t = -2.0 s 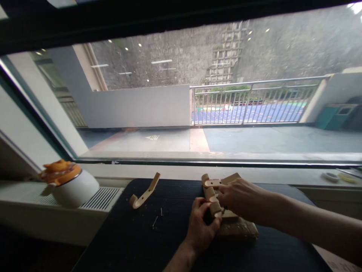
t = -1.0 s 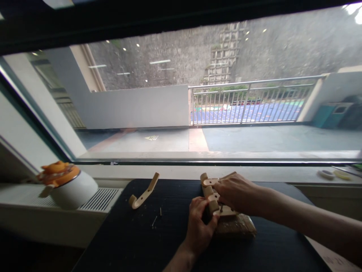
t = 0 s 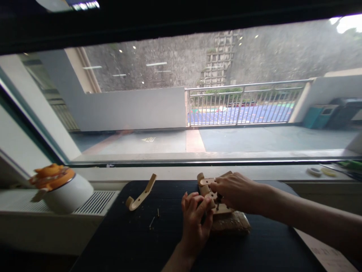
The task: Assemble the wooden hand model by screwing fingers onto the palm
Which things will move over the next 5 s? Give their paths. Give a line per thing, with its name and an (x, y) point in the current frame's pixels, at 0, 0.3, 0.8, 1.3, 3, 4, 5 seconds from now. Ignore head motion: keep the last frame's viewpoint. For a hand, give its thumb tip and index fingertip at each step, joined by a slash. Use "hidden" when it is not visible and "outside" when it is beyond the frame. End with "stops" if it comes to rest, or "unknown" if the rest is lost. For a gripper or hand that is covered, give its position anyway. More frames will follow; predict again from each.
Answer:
right hand: (224, 196)/(216, 193) (226, 194)/(222, 198) (227, 195)/(226, 199) (219, 195)/(219, 194) (228, 194)/(227, 197) (220, 196)/(224, 198) (220, 195)/(218, 190)

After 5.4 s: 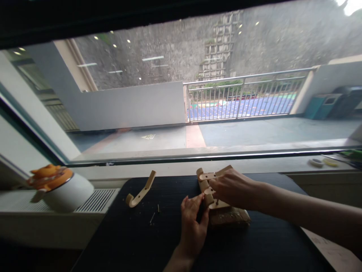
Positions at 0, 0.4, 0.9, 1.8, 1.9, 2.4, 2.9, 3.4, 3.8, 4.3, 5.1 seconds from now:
right hand: (217, 190)/(218, 191) (224, 192)/(216, 192) (217, 191)/(220, 189) (212, 182)/(218, 185) (214, 186)/(217, 187) (215, 187)/(216, 189) (219, 191)/(219, 192) (215, 185)/(220, 186) (221, 192)/(220, 198) (221, 187)/(224, 187) (219, 188)/(224, 187)

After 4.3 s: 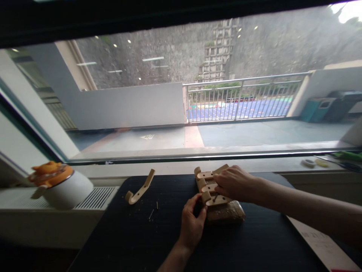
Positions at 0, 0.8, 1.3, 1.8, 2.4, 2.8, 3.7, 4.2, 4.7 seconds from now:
right hand: (217, 184)/(221, 184) (216, 186)/(221, 185) (220, 188)/(218, 192) (220, 189)/(216, 189) (216, 188)/(221, 188) (220, 189)/(217, 193) unknown

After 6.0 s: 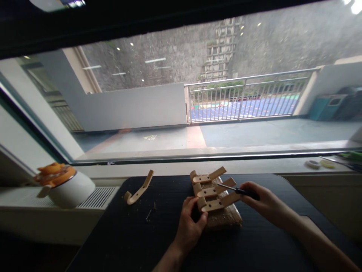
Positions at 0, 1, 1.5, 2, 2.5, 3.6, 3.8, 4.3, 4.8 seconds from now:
black-handled screwdriver: (240, 191) (249, 193) (243, 198) (228, 209) (229, 209) (212, 201) stops
left hand: (205, 212)/(203, 199) (213, 226)/(205, 200) (205, 210)/(204, 201) stops
right hand: (240, 191)/(240, 192) (240, 191)/(238, 191) (244, 203)/(238, 193) (232, 214)/(225, 205) (229, 210)/(224, 206) (215, 196)/(211, 200) (216, 195)/(211, 201) (217, 193)/(216, 195) (211, 194)/(214, 191)

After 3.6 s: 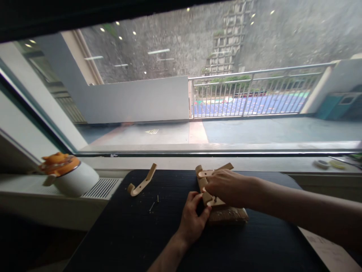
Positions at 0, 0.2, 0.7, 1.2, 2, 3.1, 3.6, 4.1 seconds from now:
right hand: (220, 193)/(214, 196) (220, 191)/(215, 197) (221, 189)/(220, 192) (214, 190)/(218, 187) (212, 183)/(218, 184) (219, 192)/(217, 196) (219, 195)/(218, 195) (218, 190)/(221, 190)

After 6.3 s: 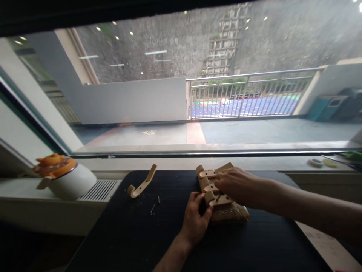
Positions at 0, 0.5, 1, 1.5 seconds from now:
black-handled screwdriver: (219, 195) (221, 194) (228, 194) (250, 183)
left hand: (209, 206)/(210, 197) (210, 205)/(210, 198) (214, 210)/(208, 195) (221, 225)/(209, 194)
right hand: (228, 189)/(224, 193) (228, 193)/(223, 188) (231, 186)/(238, 191) (244, 184)/(242, 184)

